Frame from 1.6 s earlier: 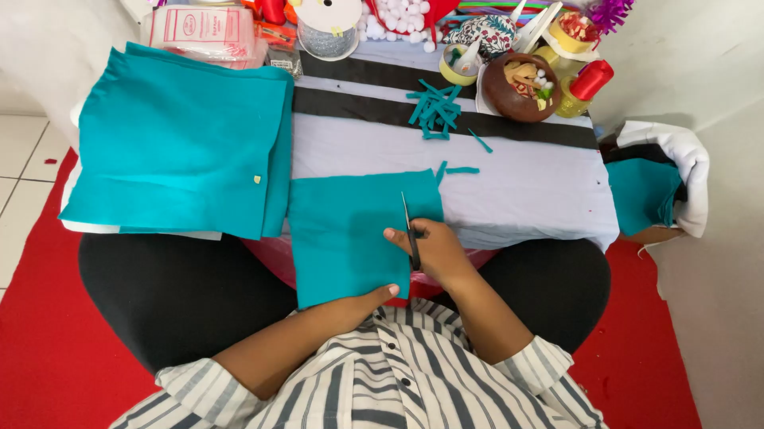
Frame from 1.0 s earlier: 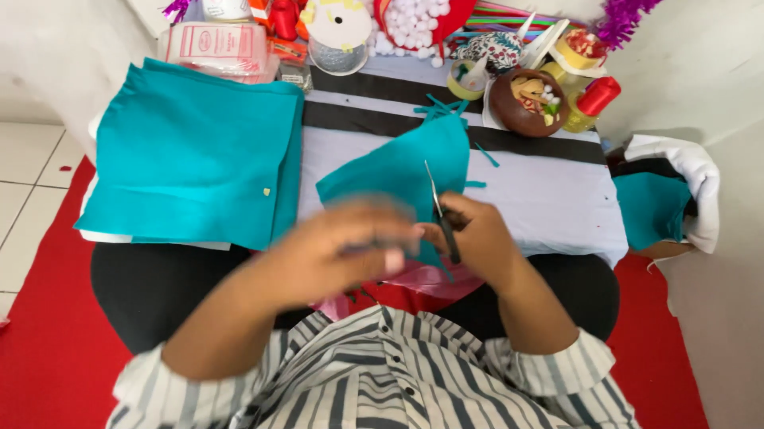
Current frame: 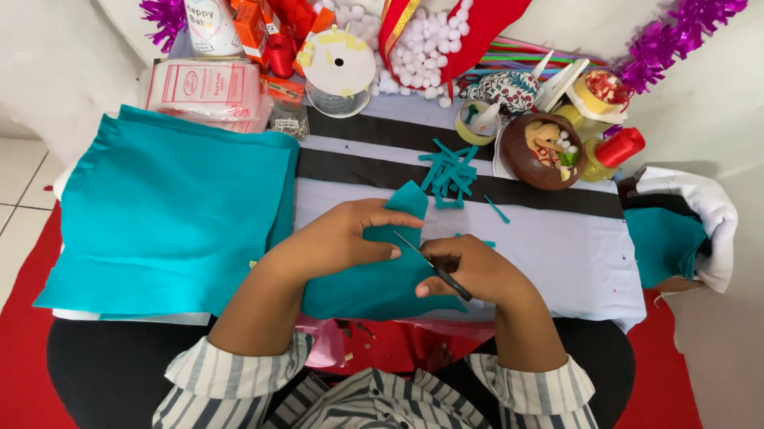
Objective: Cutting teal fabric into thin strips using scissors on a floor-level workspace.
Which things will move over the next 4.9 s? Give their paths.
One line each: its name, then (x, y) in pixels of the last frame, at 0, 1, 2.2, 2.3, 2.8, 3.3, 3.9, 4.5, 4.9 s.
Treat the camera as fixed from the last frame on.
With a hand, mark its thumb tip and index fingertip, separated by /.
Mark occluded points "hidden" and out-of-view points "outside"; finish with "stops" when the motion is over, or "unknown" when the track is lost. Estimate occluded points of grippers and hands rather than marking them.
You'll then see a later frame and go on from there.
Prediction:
black-handled scissors: (431, 265) (425, 258) (415, 266) (415, 266) (494, 233) (492, 210) (480, 217) (523, 206) (518, 201)
teal fabric sheet: (372, 281) (371, 281) (368, 284) (368, 284) (377, 259) (213, 162) (223, 177) stops
narrow teal fabric band: hidden hidden hidden hidden (373, 172) (74, 91) (407, 188) (433, 187) (423, 188)
left hand: (394, 253)/(419, 224) (399, 249)/(422, 225) (388, 254)/(414, 232) (388, 255)/(414, 231) (372, 220)/(387, 171) (86, 148)/(35, 100) (372, 205)/(368, 176) (371, 186)/(376, 153) (358, 180)/(362, 167)
right hand: (408, 291)/(432, 279) (406, 283)/(421, 269) (404, 293)/(414, 277) (405, 295)/(413, 278) (480, 261)/(470, 235) (471, 214)/(467, 211) (455, 227)/(457, 188) (483, 199)/(516, 183) (484, 192)/(501, 182)

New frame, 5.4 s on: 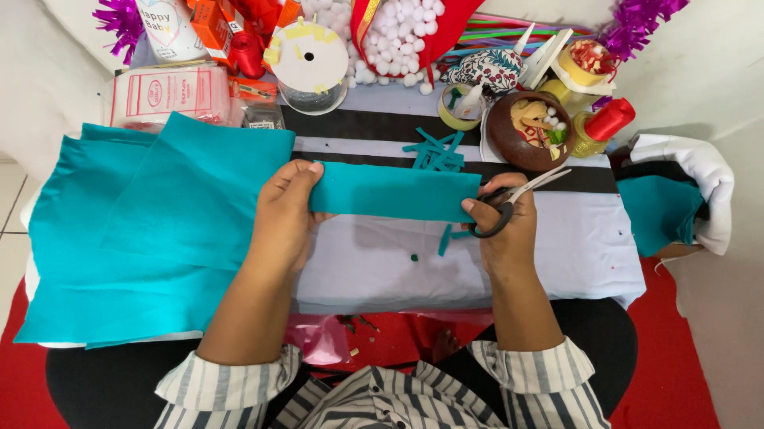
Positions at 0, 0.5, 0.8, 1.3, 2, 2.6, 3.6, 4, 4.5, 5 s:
black-handled scissors: (506, 200) (508, 199) (504, 210) (486, 209) (460, 218) (446, 241) stops
narrow teal fabric band: (394, 192) (394, 188) (396, 232) (388, 247) (375, 241) (369, 263) (378, 251) stops
left hand: (317, 168)/(322, 176) (341, 186)/(322, 132) (370, 218)/(376, 167) (411, 243)/(406, 242) (389, 215)/(393, 207) (403, 226)/(402, 241) (377, 203)/(389, 208) (379, 201)/(391, 201) (375, 199)/(381, 202) (376, 199)/(382, 202)
right hand: (462, 197)/(492, 190) (466, 192)/(495, 183) (454, 211)/(484, 196) (452, 227)/(464, 179) (455, 250)/(454, 199) (439, 262)/(433, 227) (449, 256)/(440, 223) (444, 264)/(437, 228) stops

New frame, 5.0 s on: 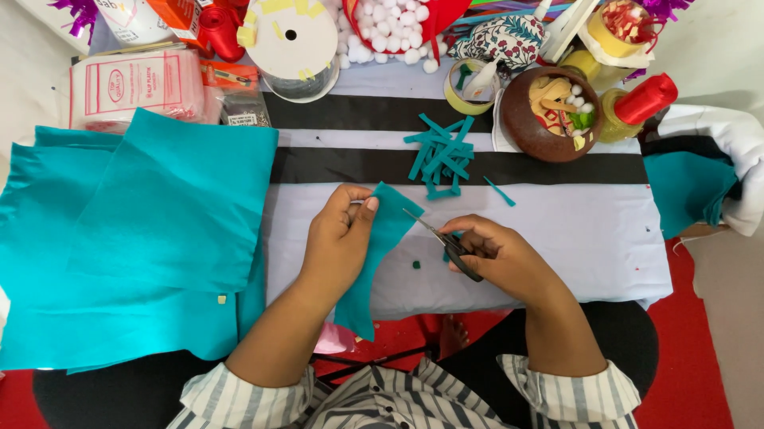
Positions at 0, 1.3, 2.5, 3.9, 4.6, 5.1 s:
narrow teal fabric band: (374, 254) (373, 254) (388, 266) (386, 277) (393, 265) (386, 253)
left hand: (369, 201)/(376, 203) (370, 202)/(376, 203) (388, 215)/(392, 216) (398, 225)/(402, 223) (397, 221)/(405, 225) (381, 206)/(388, 216)

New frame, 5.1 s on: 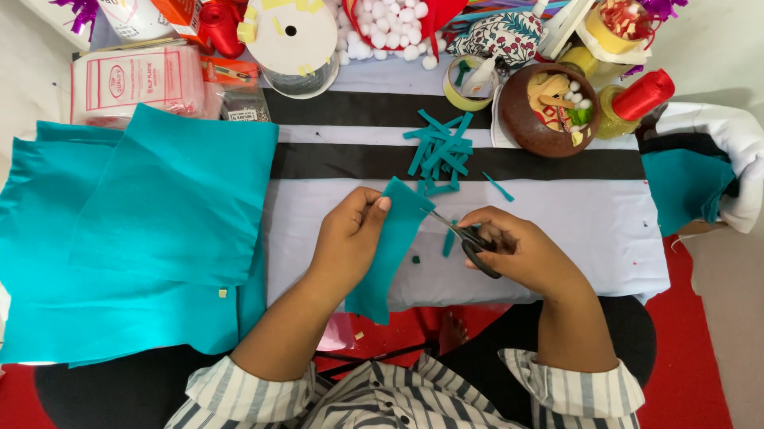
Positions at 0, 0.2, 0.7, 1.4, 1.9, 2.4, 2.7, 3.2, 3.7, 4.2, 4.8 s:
narrow teal fabric band: (389, 249) (389, 253) (389, 254) (390, 253) (390, 253) (393, 261) (393, 258) (391, 260) (392, 270) (398, 260) (391, 244)
left hand: (383, 202)/(390, 212) (387, 206)/(393, 216) (387, 205)/(394, 216) (385, 204)/(394, 216) (385, 203)/(394, 215) (398, 213)/(402, 225) (394, 207)/(408, 214) (390, 208)/(405, 214) (402, 220)/(414, 224) (399, 220)/(411, 222) (384, 205)/(394, 207)

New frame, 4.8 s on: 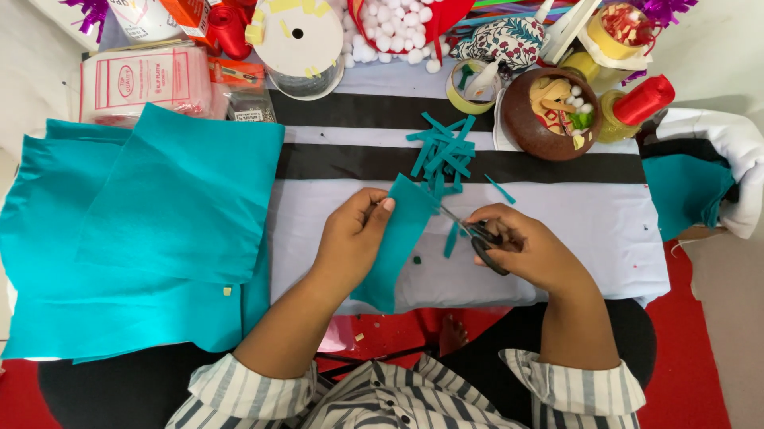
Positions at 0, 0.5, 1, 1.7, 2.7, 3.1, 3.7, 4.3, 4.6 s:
black-handled scissors: (473, 234) (470, 236) (464, 238) (467, 237) (463, 239) (461, 234) stops
narrow teal fabric band: (394, 244) (398, 246) (399, 247) (399, 248) (403, 254) (401, 254) (400, 263) stops
left hand: (388, 205)/(398, 207) (392, 207)/(403, 211) (393, 206)/(404, 210) (392, 206)/(405, 210) (402, 214)/(413, 220) (400, 209)/(413, 215) (405, 220)/(415, 224) stops
right hand: (472, 260)/(466, 222) (471, 258)/(462, 226) (466, 260)/(456, 229) (467, 260)/(457, 228) (465, 261)/(454, 230) (464, 257)/(454, 228) stops

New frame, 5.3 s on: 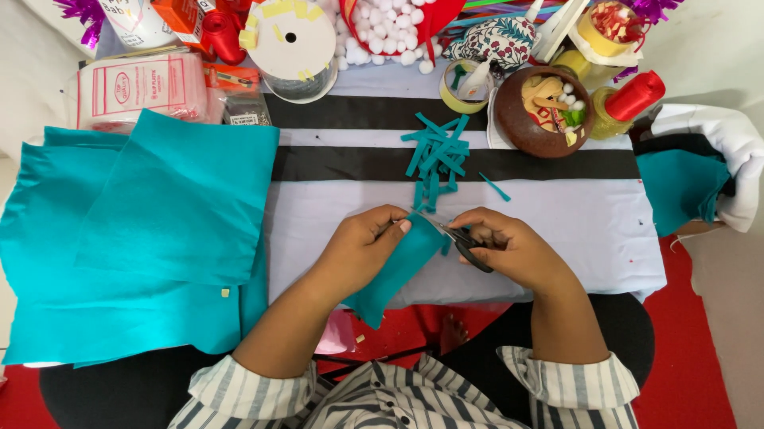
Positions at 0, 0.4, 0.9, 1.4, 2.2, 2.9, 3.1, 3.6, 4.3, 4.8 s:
black-handled scissors: (455, 237) (458, 233) (466, 232) (465, 231) (468, 233) (432, 254) (433, 252) (430, 252) (420, 258) (419, 255)
narrow teal fabric band: (396, 268) (399, 262) (408, 256) (407, 255) (381, 240) (387, 216) (383, 211) stops
left hand: (402, 225)/(415, 228) (401, 222)/(411, 226) (408, 229)/(417, 234) (410, 228)/(420, 232) (373, 212)/(387, 211) (371, 206)/(371, 200) (368, 203)/(368, 196) (365, 200)/(365, 191) stops
right hand: (459, 258)/(448, 227) (460, 251)/(452, 223) (465, 252)/(457, 218) (465, 249)/(456, 220) (465, 261)/(459, 220) (428, 278)/(425, 247) (426, 276)/(424, 248) (419, 276)/(420, 247) (412, 281)/(408, 256) (411, 276)/(407, 256)

